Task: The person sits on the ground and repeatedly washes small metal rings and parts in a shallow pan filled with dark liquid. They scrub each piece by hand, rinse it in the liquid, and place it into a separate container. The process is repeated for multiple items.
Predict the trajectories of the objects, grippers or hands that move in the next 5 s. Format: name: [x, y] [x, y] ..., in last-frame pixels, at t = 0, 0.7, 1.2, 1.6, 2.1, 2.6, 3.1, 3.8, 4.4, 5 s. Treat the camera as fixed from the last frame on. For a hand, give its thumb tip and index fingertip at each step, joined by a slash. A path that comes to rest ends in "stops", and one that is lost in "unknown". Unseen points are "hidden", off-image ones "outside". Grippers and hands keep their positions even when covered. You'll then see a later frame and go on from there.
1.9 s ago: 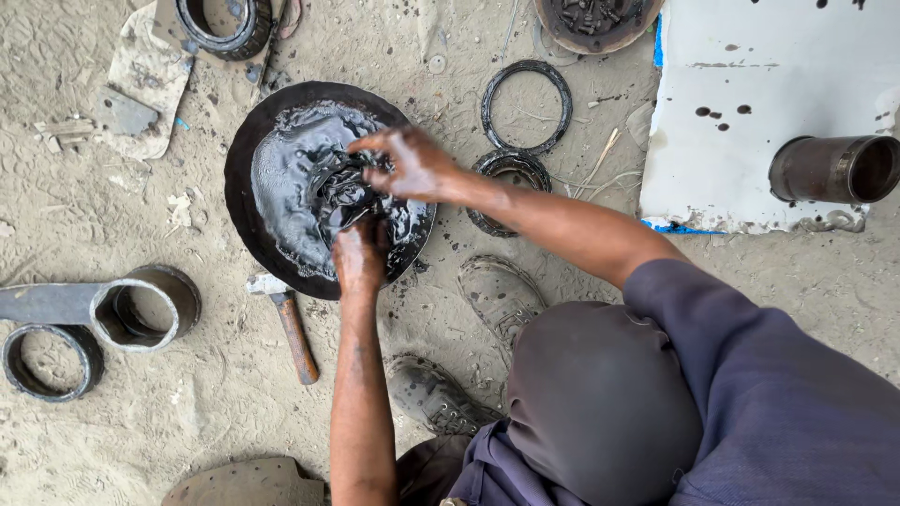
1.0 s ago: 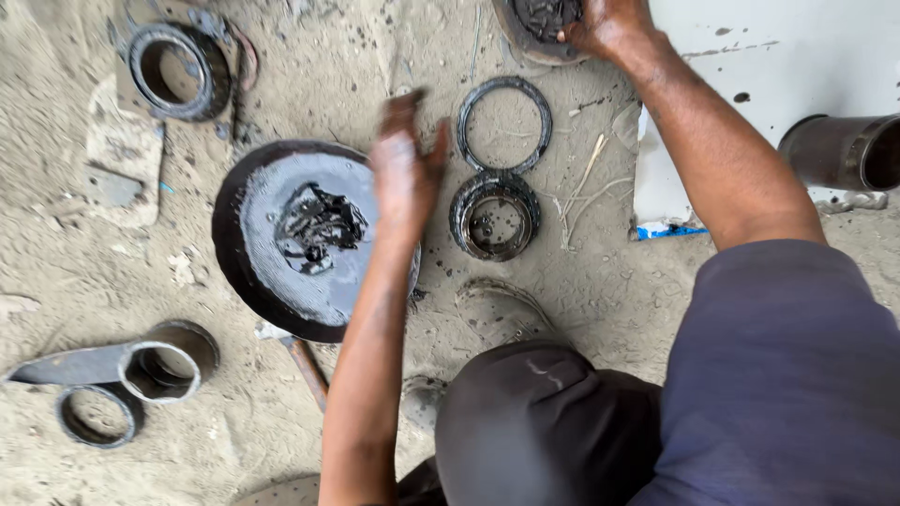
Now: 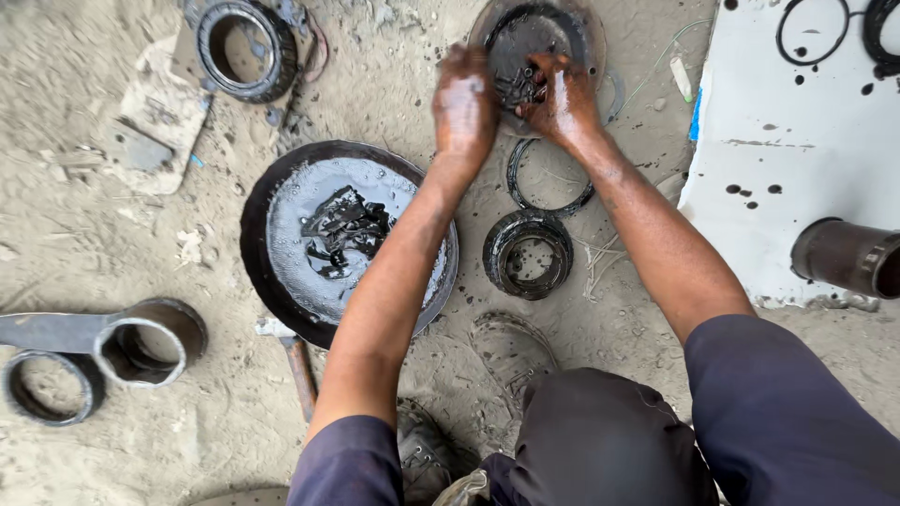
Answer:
bunch of small metal bolts: [522, 87] [535, 90] [524, 103] [526, 98] [527, 101] [544, 97] [592, 81] [560, 74] [566, 82] [539, 93]
left hand: [480, 54]/[463, 45] [501, 87]/[513, 71] [522, 94]/[522, 83] [524, 77]/[524, 53] [530, 89]/[519, 67] [560, 104]/[535, 53] [523, 62]/[527, 36] [526, 91]/[534, 81] [533, 56]/[529, 65] [529, 61]/[526, 75]
right hand: [513, 116]/[528, 64] [522, 100]/[526, 77] [517, 118]/[521, 87] [535, 104]/[528, 85] [534, 91]/[527, 76] [539, 77]/[528, 73] [612, 61]/[598, 58] [552, 83]/[557, 66] [579, 65]/[563, 63] [558, 64]/[539, 65]

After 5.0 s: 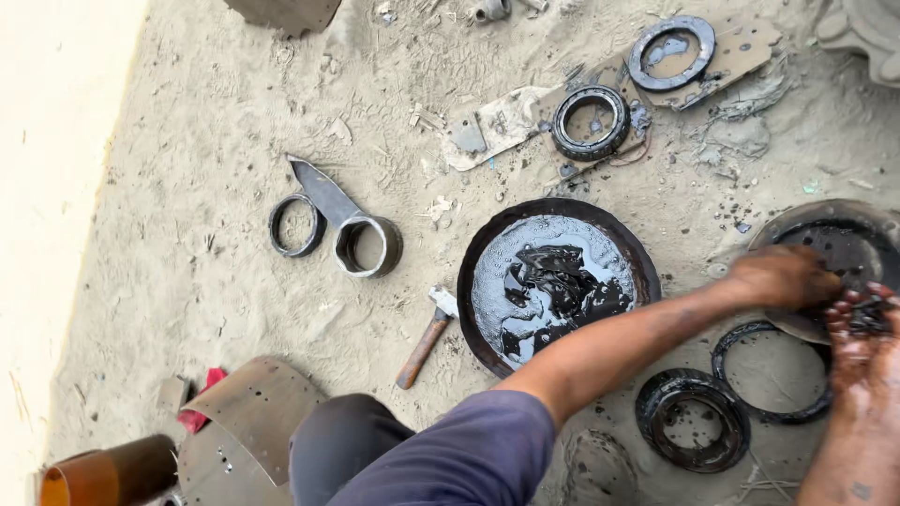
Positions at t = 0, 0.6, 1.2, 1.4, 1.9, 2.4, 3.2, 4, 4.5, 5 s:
bunch of small metal bolts: [868, 316] [511, 250] [510, 243] [507, 252] [527, 254] [528, 251] [555, 236] [563, 232] [546, 230] [535, 233]
left hand: [827, 285]/[806, 290] [502, 237]/[514, 235] [494, 231]/[499, 229] [490, 229]/[494, 229] [519, 236]/[525, 236] [520, 242]/[528, 241] [561, 245]/[569, 240] [553, 221]/[563, 207] [548, 218]/[559, 203] [530, 215]/[557, 209]
right hand: [870, 310]/[849, 296] [500, 236]/[492, 246] [513, 237]/[513, 243] [515, 272]/[514, 266] [571, 236]/[577, 236] [544, 232]/[549, 235] [569, 219]/[555, 231] [542, 229]/[530, 232] [523, 217]/[519, 222] [512, 214]/[517, 202]

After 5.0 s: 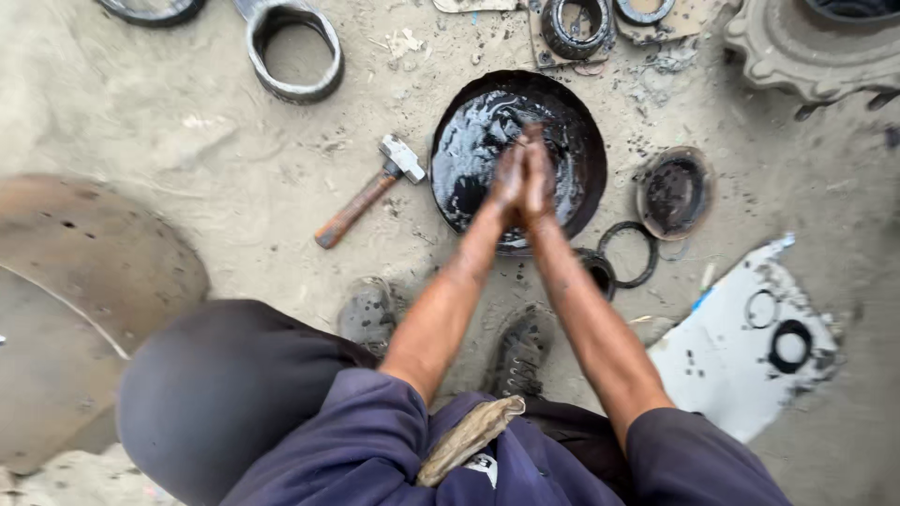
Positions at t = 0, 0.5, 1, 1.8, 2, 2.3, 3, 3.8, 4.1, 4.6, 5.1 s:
bunch of small metal bolts: [525, 166] [502, 163] [469, 168] [471, 185] [470, 185] [477, 191] [474, 188] [477, 184] [476, 182] [497, 159] [501, 167]
left hand: [522, 143]/[540, 148] [484, 141]/[508, 125] [461, 149]/[472, 148] [460, 155]/[474, 156] [464, 158]/[479, 157] [491, 159]/[497, 156] [483, 162]/[486, 163] [479, 166]/[484, 159] [479, 159]/[484, 151] [476, 117]/[515, 130] [494, 113]/[539, 138]
right hand: [535, 142]/[524, 127] [556, 133]/[539, 109] [530, 173]/[531, 174] [527, 179]/[527, 184] [520, 172]/[517, 178] [508, 159]/[506, 161] [506, 177]/[499, 180] [502, 167]/[499, 170] [512, 159]/[515, 149] [544, 146]/[521, 150] [518, 156]/[509, 151]

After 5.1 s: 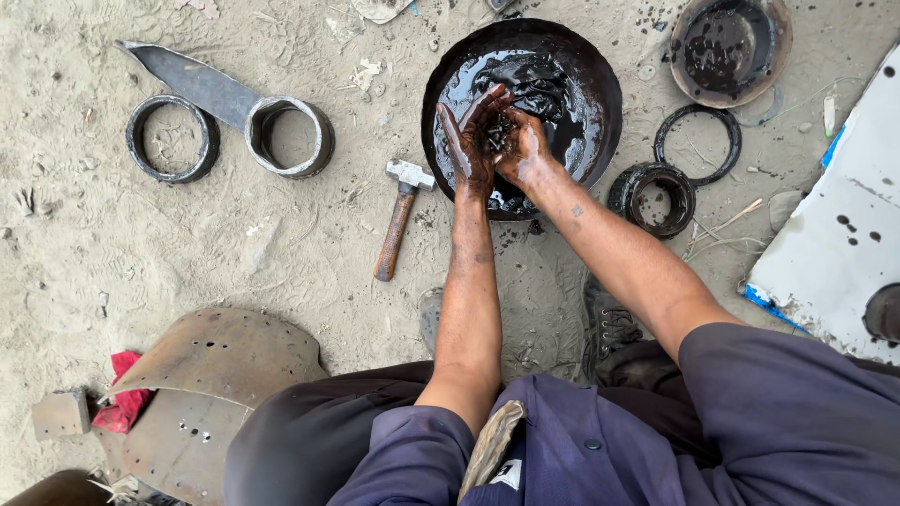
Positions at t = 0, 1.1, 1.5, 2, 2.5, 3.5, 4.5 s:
bunch of small metal bolts: [494, 135] [495, 125] [561, 151] hidden hidden [855, 210] [855, 210]
left hand: [437, 105]/[502, 89] [462, 93]/[492, 101] [466, 106]/[479, 115] [486, 99]/[497, 108] [484, 113]/[494, 122] [479, 103]/[480, 110] [526, 182]/[515, 152]
right hand: [511, 108]/[499, 111] [496, 114]/[500, 141] [528, 144]/[543, 171] outside [892, 312]/[891, 320] [842, 273]/[844, 267] [550, 109]/[535, 96]

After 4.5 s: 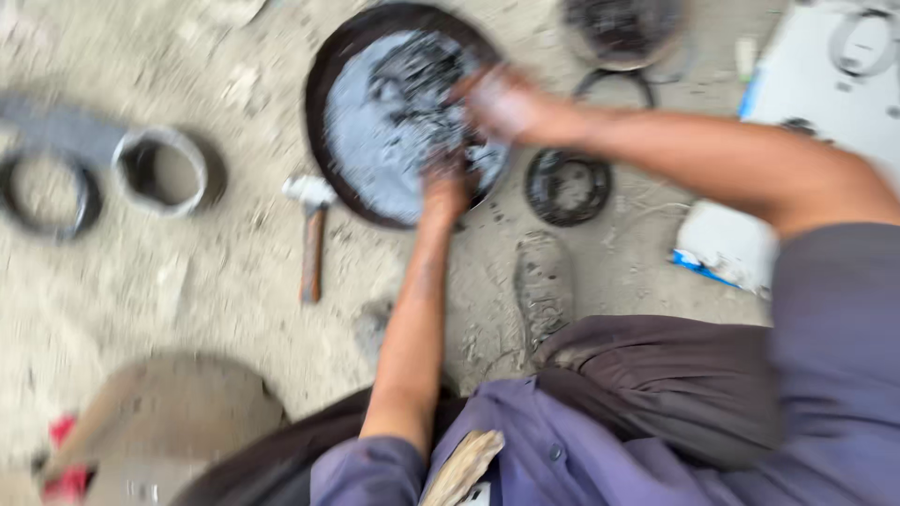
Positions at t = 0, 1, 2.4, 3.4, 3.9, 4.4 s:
thick flat steel ring: hidden hidden hidden hidden [438, 52] [425, 75]
black oil-soaked rag: [419, 70] [436, 84] [449, 104] [418, 114] [389, 97] [406, 71]
left hand: [478, 173]/[459, 142] [468, 167]/[462, 139] [462, 141]/[470, 85] [438, 139]/[414, 99] [383, 105]/[378, 75] [428, 89]/[389, 55]
right hand: [472, 105]/[453, 92] [445, 63]/[447, 37] outside [437, 18]/[427, 11] [432, 52]/[435, 71] [433, 60]/[433, 61]

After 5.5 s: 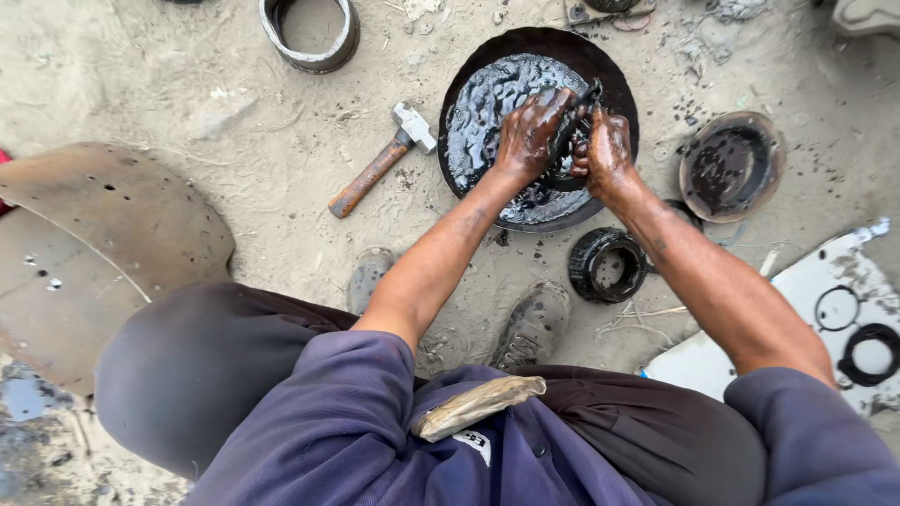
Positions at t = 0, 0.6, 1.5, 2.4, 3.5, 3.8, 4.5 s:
thick flat steel ring: [574, 143] [575, 136] [580, 86] [517, 77] [550, 78] [545, 90] [552, 109]
black oil-soaked rag: [562, 119] [555, 105] [526, 134] [512, 143] [595, 57] [560, 76] [601, 84]
left hand: [543, 118]/[569, 88] [547, 106]/[549, 86] [535, 119]/[525, 126] [520, 72]/[517, 86] [569, 57]/[550, 84] [558, 53]/[556, 70] [558, 39]/[550, 68]
right hand: [595, 106]/[585, 132] [616, 95]/[589, 130] [630, 64]/[604, 68] [499, 166]/[514, 125] [553, 111]/[592, 59] [532, 116]/[566, 66] [577, 124]/[652, 60]

